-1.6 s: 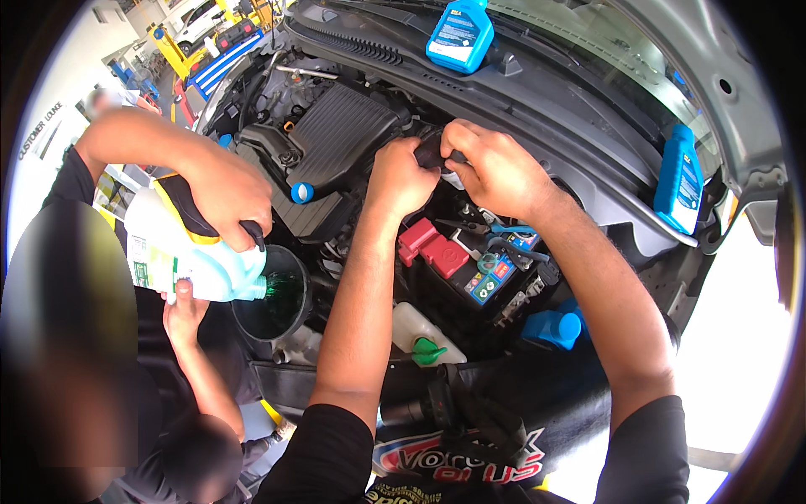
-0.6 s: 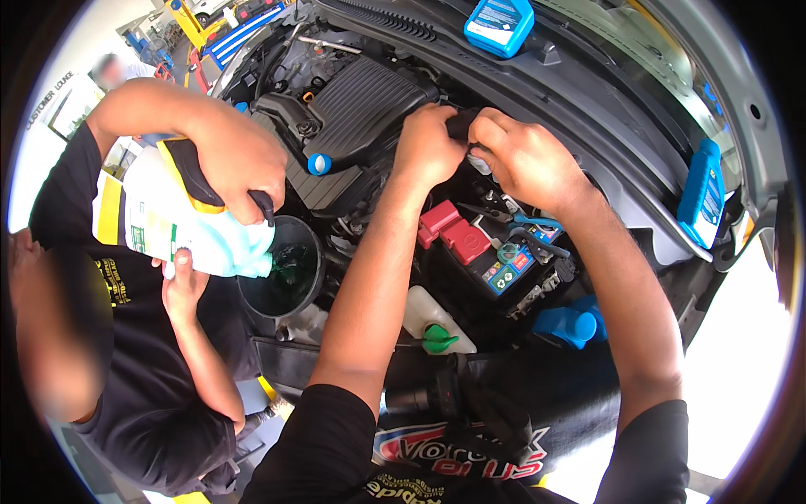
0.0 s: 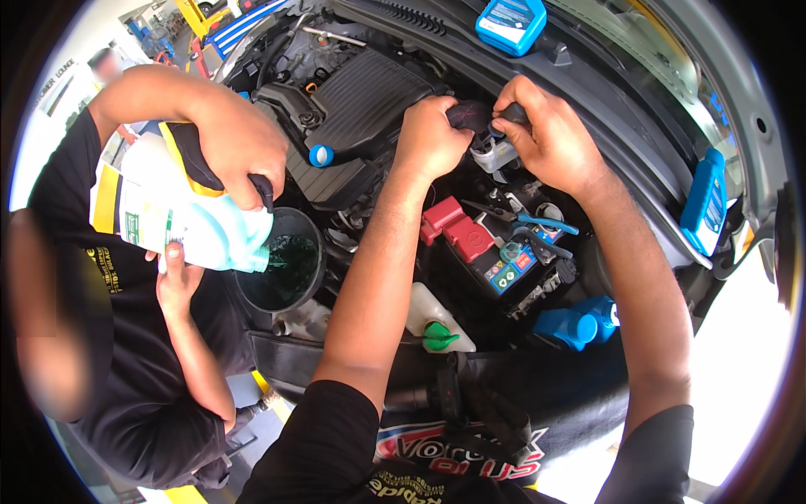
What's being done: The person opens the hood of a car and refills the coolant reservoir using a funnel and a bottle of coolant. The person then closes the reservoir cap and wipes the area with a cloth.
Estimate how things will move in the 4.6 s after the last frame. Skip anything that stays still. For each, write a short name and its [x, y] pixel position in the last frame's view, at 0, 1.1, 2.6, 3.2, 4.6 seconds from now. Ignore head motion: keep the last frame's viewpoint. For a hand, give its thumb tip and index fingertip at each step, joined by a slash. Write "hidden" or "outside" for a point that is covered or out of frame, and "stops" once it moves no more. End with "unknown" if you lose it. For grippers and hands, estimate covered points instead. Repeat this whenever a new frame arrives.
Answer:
screwdriver with black and blue handle: [510, 116] [502, 110] [486, 96] [491, 113] [471, 114]
left hand: [467, 133]/[460, 116] [470, 147]/[462, 134] [463, 131]/[458, 114] [479, 137]/[470, 114] [476, 140]/[466, 125]
right hand: [500, 129]/[504, 106] [489, 123]/[491, 101] [482, 114]/[477, 89] [485, 127]/[486, 103] [475, 126]/[471, 105]

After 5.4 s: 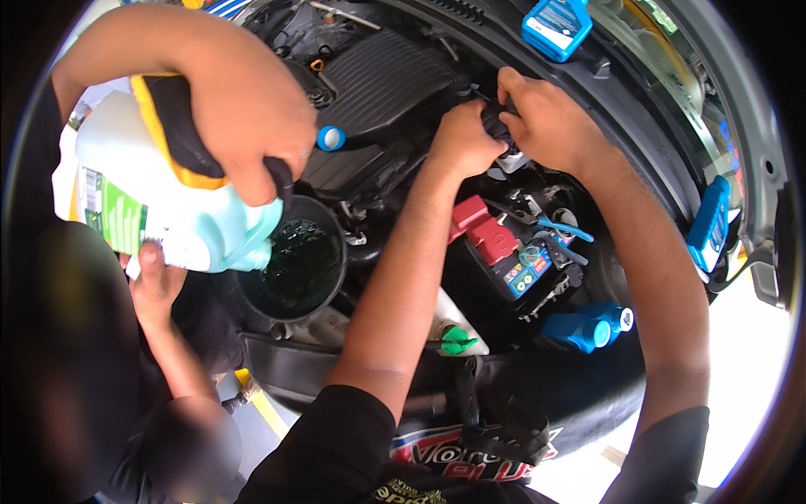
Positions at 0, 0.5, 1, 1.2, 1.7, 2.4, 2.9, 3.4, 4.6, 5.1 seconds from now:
dark cloth rag: [494, 122] [494, 117] [485, 125] [481, 120] [483, 147] [477, 115] [602, 321] [488, 485] [589, 489] [479, 463]
screwdriver with black and blue handle: [509, 107] [518, 96] [501, 93] [497, 87] [492, 85] [495, 75] hidden outside outside outside
left hand: [507, 145]/[494, 118] [506, 135]/[489, 106] [515, 135]/[496, 107] [512, 123]/[489, 103] [508, 115]/[488, 100] [519, 120]/[491, 93] [597, 338]/[586, 316] [485, 501]/[481, 469] [508, 456]/[511, 436] [470, 468]/[486, 430]
right hand: [514, 118]/[513, 95] [513, 110]/[520, 80] [500, 115]/[511, 91] [500, 111]/[509, 85] [486, 102]/[492, 67] [496, 101]/[508, 72] unknown

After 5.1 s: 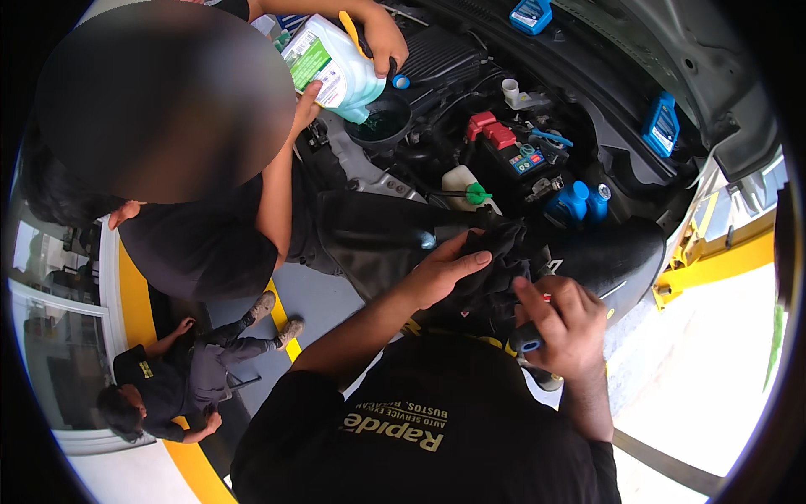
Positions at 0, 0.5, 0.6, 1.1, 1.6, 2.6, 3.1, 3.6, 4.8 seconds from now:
dark cloth rag: [494, 267] [466, 260] stops
screwdriver with black and blue handle: [529, 338] [643, 196] [630, 190] [625, 185] stops
left hand: [485, 258]/[498, 239] [460, 263]/[456, 247] [459, 260]/[453, 249] [462, 258]/[455, 249] [461, 258]/[457, 245] [466, 259]/[460, 246] stops
right hand: [527, 314]/[517, 279] [637, 168]/[644, 163] [630, 169]/[635, 166] [620, 171]/[627, 168] stops

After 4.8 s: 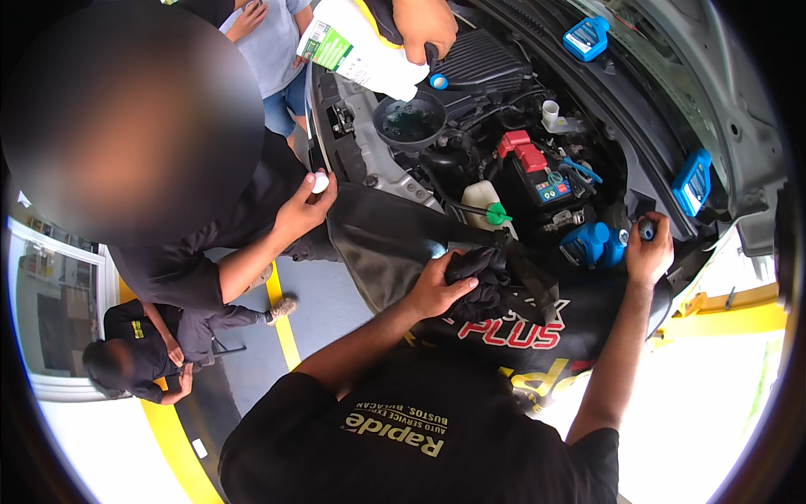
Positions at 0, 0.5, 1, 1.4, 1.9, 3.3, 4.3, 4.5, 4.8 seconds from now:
dark cloth rag: [477, 278] [479, 280] [477, 279] [477, 279] [478, 279] [476, 282] [522, 143] [531, 133] [536, 133]
screwdriver with black and blue handle: [646, 231] [647, 230] [648, 231] [648, 232] [647, 231] [650, 232] [640, 158] [628, 136] [612, 107]
left hand: [476, 281]/[475, 266] [476, 283]/[475, 265] [474, 284]/[474, 266] [475, 283]/[474, 267] [475, 284]/[474, 268] [475, 285]/[473, 270] [517, 130]/[519, 123] [526, 115]/[531, 112] [540, 113]/[540, 112]
right hand: [640, 222]/[649, 215] [638, 225]/[649, 215] [640, 226]/[651, 217] [641, 226]/[651, 217] [642, 225]/[650, 217] [641, 227]/[652, 218] [628, 147]/[652, 142] [621, 132]/[649, 121] [605, 107]/[623, 91]

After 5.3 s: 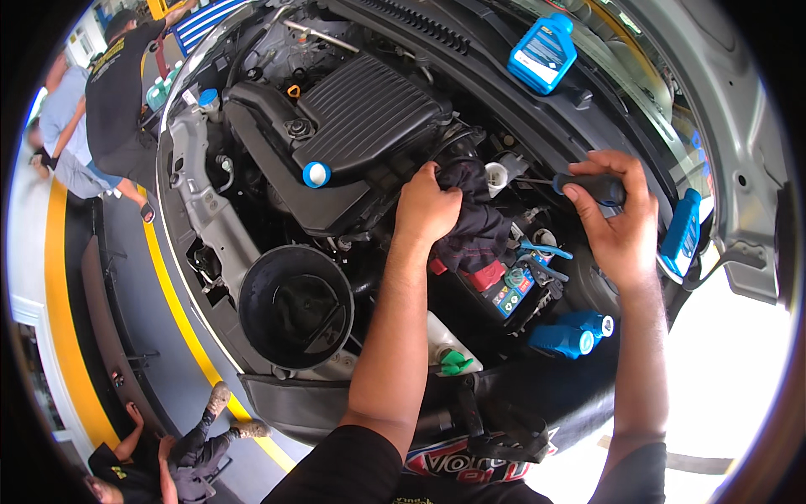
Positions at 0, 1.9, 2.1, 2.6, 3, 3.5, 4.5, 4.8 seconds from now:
dark cloth rag: [471, 217] [510, 206] [509, 210] [511, 205] [510, 202] [502, 206] [487, 208] [487, 208]
screwdriver with black and blue handle: [582, 186] [508, 144] [497, 149] [506, 140] [494, 127] [477, 141] hidden hidden
left hand: [454, 189]/[435, 169] [496, 181]/[485, 151] [495, 175]/[481, 152] [494, 178]/[481, 155] [495, 181]/[478, 156] [492, 174]/[474, 156] [354, 278]/[347, 268] [355, 269]/[349, 265]
right hand: [569, 190]/[593, 155] [500, 153]/[505, 133] [491, 155]/[494, 136] [496, 151]/[499, 131] [489, 143]/[492, 124] [479, 146]/[480, 128] [479, 152]/[460, 116] [478, 149]/[459, 116]

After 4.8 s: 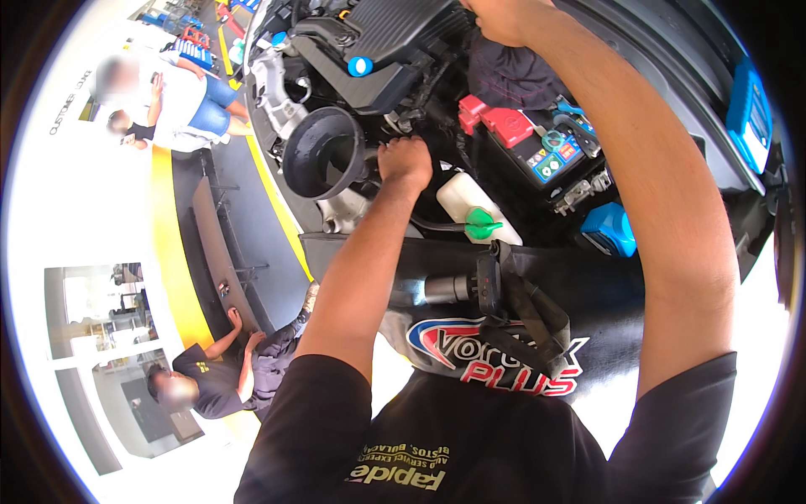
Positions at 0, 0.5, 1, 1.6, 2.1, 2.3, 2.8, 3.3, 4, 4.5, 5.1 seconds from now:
dark cloth rag: [514, 73] [514, 73] [514, 73] [514, 73] [514, 73] [514, 73] [514, 73] [514, 73] [514, 73] [531, 73] [498, 36]
left hand: [417, 150]/[414, 148] [419, 149]/[418, 146] [423, 153]/[419, 147] [423, 149]/[422, 145] [425, 154]/[423, 146] [425, 154]/[423, 146] [425, 155]/[423, 154] [436, 158]/[426, 147] [434, 148]/[422, 142] [526, 67]/[489, 35] [476, 46]/[486, 16]
right hand: [485, 15]/outside [486, 20]/[478, 3] [489, 17]/[480, 0] [493, 17]/[481, 1] [495, 16]/[481, 0] [494, 15]/outside [494, 16]/[481, 2] [496, 16]/[482, 2] [489, 18]/[481, 2] [488, 21]/[478, 4] outside

